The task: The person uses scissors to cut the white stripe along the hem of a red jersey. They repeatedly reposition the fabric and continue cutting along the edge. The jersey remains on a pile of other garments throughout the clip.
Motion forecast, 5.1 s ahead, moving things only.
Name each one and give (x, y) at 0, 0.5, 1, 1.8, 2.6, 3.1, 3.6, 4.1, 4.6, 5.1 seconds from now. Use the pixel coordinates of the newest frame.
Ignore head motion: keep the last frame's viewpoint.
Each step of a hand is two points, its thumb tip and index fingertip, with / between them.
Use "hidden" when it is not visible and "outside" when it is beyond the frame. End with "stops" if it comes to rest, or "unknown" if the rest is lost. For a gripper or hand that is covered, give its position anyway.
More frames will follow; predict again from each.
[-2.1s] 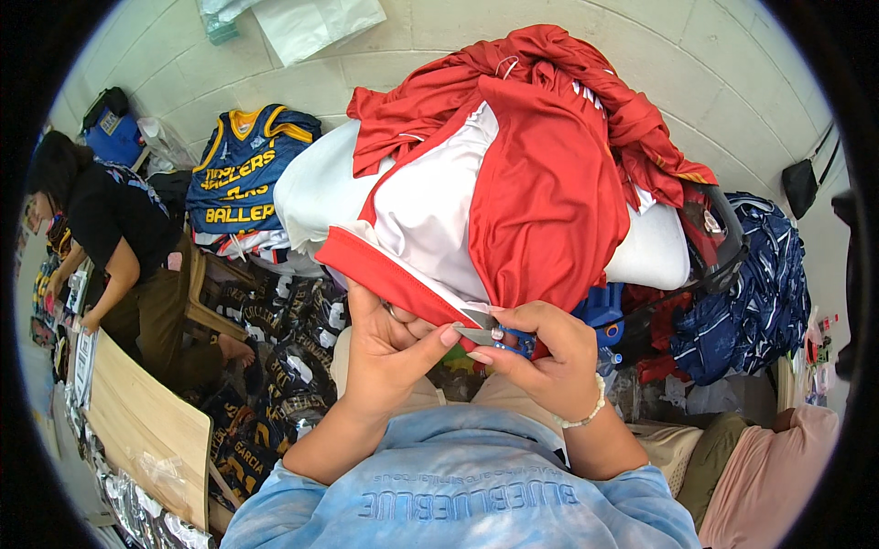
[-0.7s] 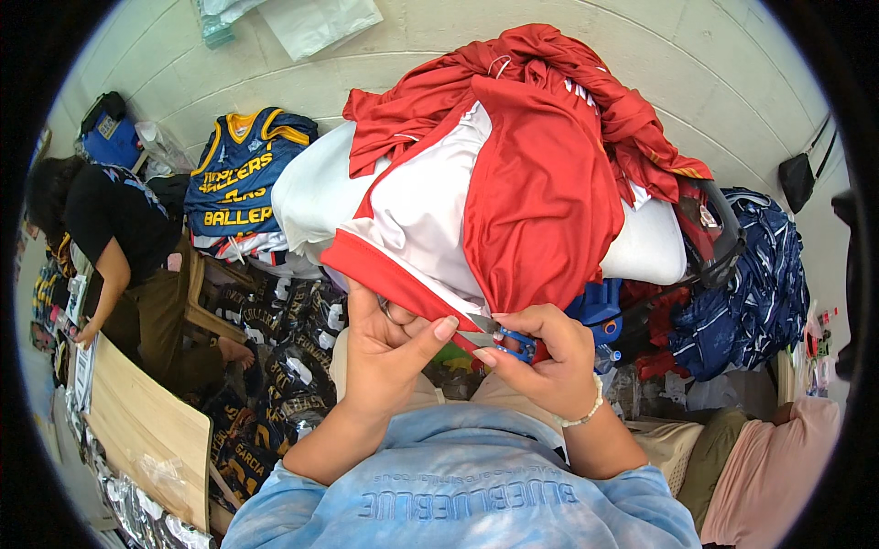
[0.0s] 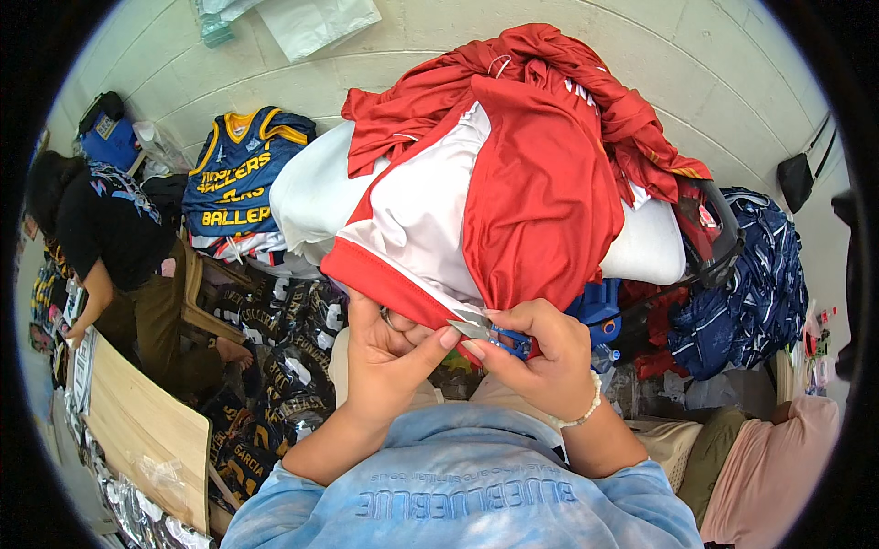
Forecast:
left hand: (448, 333)/(375, 248) (429, 307)/(352, 238) (440, 322)/(370, 241) (447, 331)/(375, 247) (439, 311)/(375, 239) (452, 330)/(391, 246) (435, 310)/(370, 240) (445, 321)/(380, 239) (442, 322)/(384, 246) (436, 311)/(375, 244)

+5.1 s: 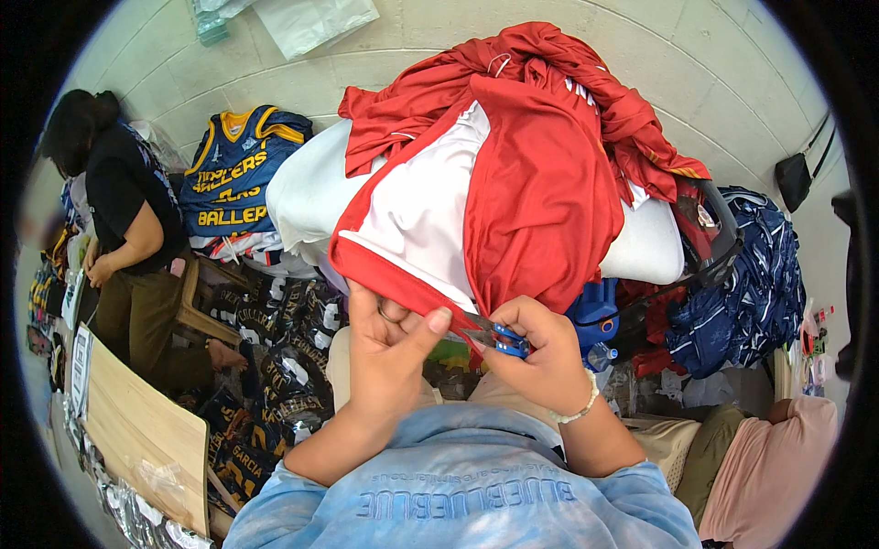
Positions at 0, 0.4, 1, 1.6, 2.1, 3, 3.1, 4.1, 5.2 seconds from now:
blue-handled thread snips: (499, 336) (499, 339) (493, 331) (494, 326) (500, 333) (489, 337) (489, 331) (473, 348) (497, 340)
left hand: (437, 312)/(374, 244) (431, 308)/(374, 242) (444, 323)/(388, 248) (450, 326)/(394, 251) (432, 308)/(358, 238) (447, 327)/(375, 249) (447, 327)/(377, 248) (431, 297)/(393, 251) (438, 292)/(434, 256)
right hand: (469, 358)/(491, 332) (482, 359)/(507, 327) (473, 346)/(499, 320) (474, 340)/(500, 323) (483, 354)/(504, 328) (475, 353)/(497, 326) (474, 349)/(496, 322) (469, 362)/(480, 339) (491, 347)/(502, 324)

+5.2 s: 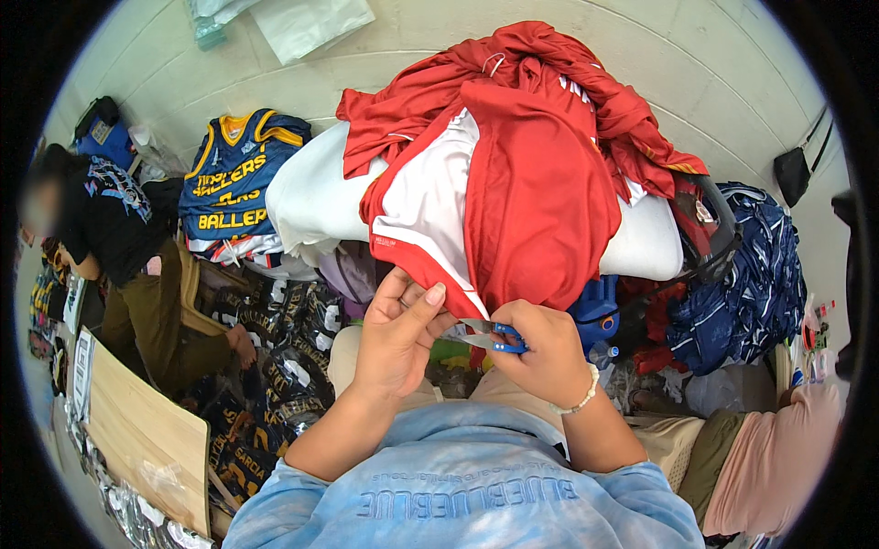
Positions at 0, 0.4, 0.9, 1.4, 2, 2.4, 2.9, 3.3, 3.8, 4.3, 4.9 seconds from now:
blue-handled thread snips: (494, 338) (500, 328) (494, 323) (497, 317) (505, 322) (495, 317) (496, 319) (500, 321) (516, 334) (507, 321) (506, 318)
left hand: (435, 290)/(431, 255) (447, 301)/(427, 253) (450, 316)/(435, 264) (453, 315)/(434, 261) (451, 302)/(419, 243) (452, 310)/(423, 248) (455, 313)/(427, 252) (459, 314)/(429, 253) (464, 310)/(420, 242) stops

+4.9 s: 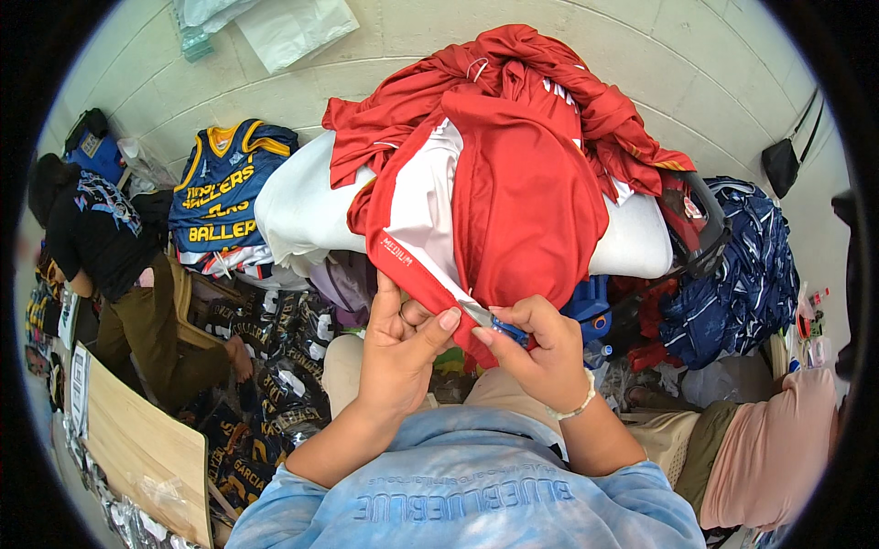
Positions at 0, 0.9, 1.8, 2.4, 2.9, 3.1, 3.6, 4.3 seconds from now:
red jersey with white lining: (483, 217) (486, 217) (487, 215) (501, 216) stops
blue-handled thread snips: (496, 324) (491, 321) (494, 315) (525, 336) (505, 333) (503, 332) (502, 332) (516, 339)
left hand: (449, 315)/(402, 249) (450, 313)/(405, 247) (456, 316)/(414, 250) (456, 304)/(443, 258) (464, 316)/(440, 253) (463, 320)/(437, 254) (465, 324)/(437, 256) (462, 303)/(431, 243)
right hand: (481, 339)/(498, 317) (478, 341)/(499, 316) (483, 332)/(499, 315) (496, 350)/(511, 332) (486, 353)/(513, 331) (485, 352)/(511, 328) (485, 347)/(509, 332) (497, 356)/(517, 338)

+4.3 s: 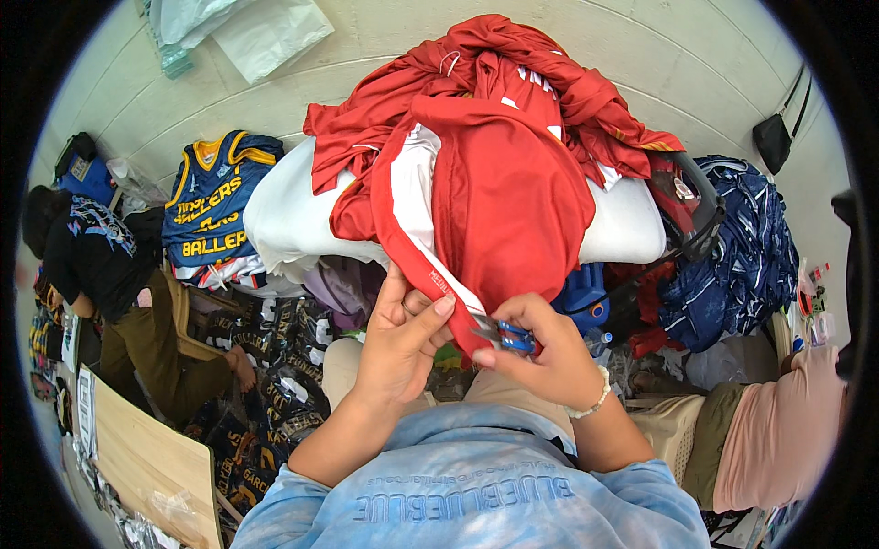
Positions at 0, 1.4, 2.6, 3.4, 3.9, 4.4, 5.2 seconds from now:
red jersey with white lining: (481, 215) (483, 214) (479, 208) (500, 223) stops
blue-handled thread snips: (504, 335) (492, 326) (500, 337) (515, 353) (572, 359) (589, 326) (530, 322)
left hand: (446, 302)/(413, 243) (452, 312)/(405, 251) (443, 307)/(438, 278) (429, 281)/(453, 273) (468, 277)/(483, 258) (488, 277)/(500, 237) (488, 304)/(461, 234)
right hand: (486, 353)/(506, 334) (480, 341)/(506, 326) (465, 348)/(483, 344) (512, 364)/(515, 348) (574, 370)/(571, 354) (541, 326)/(550, 316) (507, 347)/(536, 305)

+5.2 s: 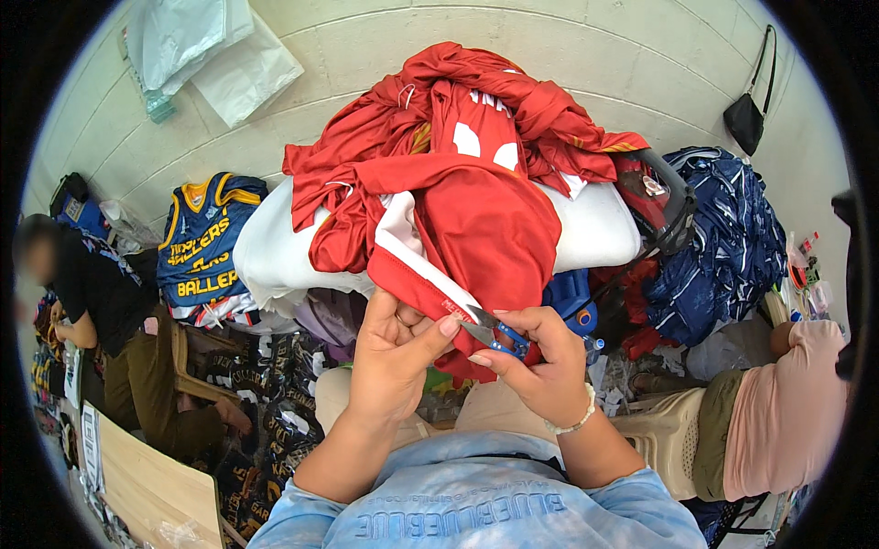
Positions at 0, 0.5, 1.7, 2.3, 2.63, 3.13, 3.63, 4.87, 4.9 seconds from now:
left hand: (450, 320)/(422, 257) (448, 326)/(423, 265) (437, 313)/(409, 254) (446, 317)/(419, 259) (448, 322)/(422, 267) (451, 323)/(417, 263) (428, 305)/(388, 248) (446, 323)/(399, 260) (445, 323)/(398, 260)
right hand: (475, 359)/(500, 317) (470, 355)/(493, 323) (478, 359)/(496, 325) (471, 348)/(487, 319) (470, 346)/(484, 321) (475, 336)/(485, 319) (471, 343)/(485, 325) (465, 345)/(483, 332) (466, 346)/(483, 334)

